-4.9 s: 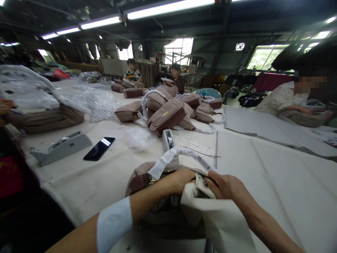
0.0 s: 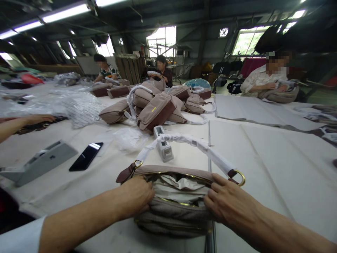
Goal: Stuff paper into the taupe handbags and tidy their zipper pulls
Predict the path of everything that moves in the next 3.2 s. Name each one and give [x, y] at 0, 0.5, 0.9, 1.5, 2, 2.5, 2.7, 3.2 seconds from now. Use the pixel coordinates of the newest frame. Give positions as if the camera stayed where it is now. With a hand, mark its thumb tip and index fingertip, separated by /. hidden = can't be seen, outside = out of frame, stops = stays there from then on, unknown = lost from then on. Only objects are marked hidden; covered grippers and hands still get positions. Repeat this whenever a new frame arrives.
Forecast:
taupe handbag with wrapped handle: [175, 202] [175, 199] [178, 201] [178, 204] [178, 202] [179, 204] [172, 208] [163, 209]
large cream stuffing paper sheet: [178, 190] [160, 184] [163, 187] [165, 192] [164, 187] [161, 189] [152, 192] [145, 181]
left hand: [147, 205]/[147, 201] [207, 186]/[207, 203] [217, 195]/[221, 195] [233, 203]/[229, 200] [225, 194]/[225, 201] [218, 200]/[214, 213] [203, 204]/[202, 212] [184, 200]/[189, 201]
right hand: [213, 206]/[215, 208] [224, 187]/[220, 181] [232, 188]/[225, 179] [237, 188]/[229, 178] [235, 188]/[227, 183] [244, 188]/[233, 187] [236, 189]/[225, 190] [203, 202]/[205, 204]

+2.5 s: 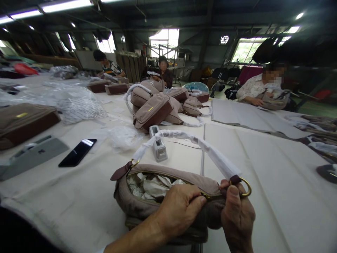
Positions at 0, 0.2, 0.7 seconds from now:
taupe handbag with wrapped handle: [167, 202] [161, 205] [152, 207]
large cream stuffing paper sheet: [152, 187] [142, 189] [136, 178]
left hand: [205, 199]/[201, 212] [191, 202]/[190, 211] [173, 198]/[178, 199]
right hand: [231, 188]/[221, 187] [223, 189]/[213, 190] [190, 200]/[193, 202]

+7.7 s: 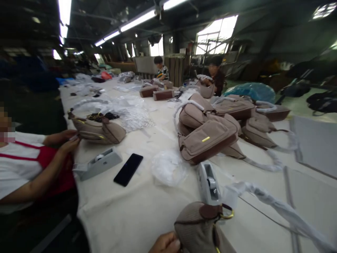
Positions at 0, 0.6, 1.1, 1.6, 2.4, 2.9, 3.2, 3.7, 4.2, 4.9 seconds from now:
taupe handbag with wrapped handle: hidden hidden [140, 189] [141, 203] [147, 210] [144, 212] [145, 214] stops
small translucent zipper-pull sleeve: hidden hidden [169, 166] [155, 161] [108, 211] [118, 210] [120, 211] [120, 210] [120, 209] [118, 208]

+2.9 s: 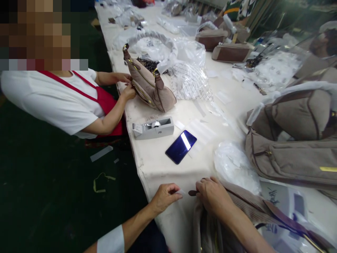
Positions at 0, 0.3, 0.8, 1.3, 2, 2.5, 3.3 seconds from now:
taupe handbag with wrapped handle: [226, 226] [227, 229] [229, 233] [230, 233] [229, 233] [229, 234] [227, 229]
small translucent zipper-pull sleeve: [181, 193] [183, 195] [184, 195] [183, 193] [183, 193] [184, 195] [194, 196]
left hand: [182, 196]/[180, 196] [185, 200]/[182, 199] [187, 202]/[181, 199] [188, 200]/[181, 196] [185, 192]/[185, 196] [183, 190]/[186, 199] [200, 194]/[200, 198]
right hand: [199, 192]/[198, 193] [197, 192]/[198, 194] [199, 191]/[199, 195] [198, 192]/[198, 196] [198, 191]/[197, 195] [197, 192]/[197, 196] [224, 194]/[216, 186]

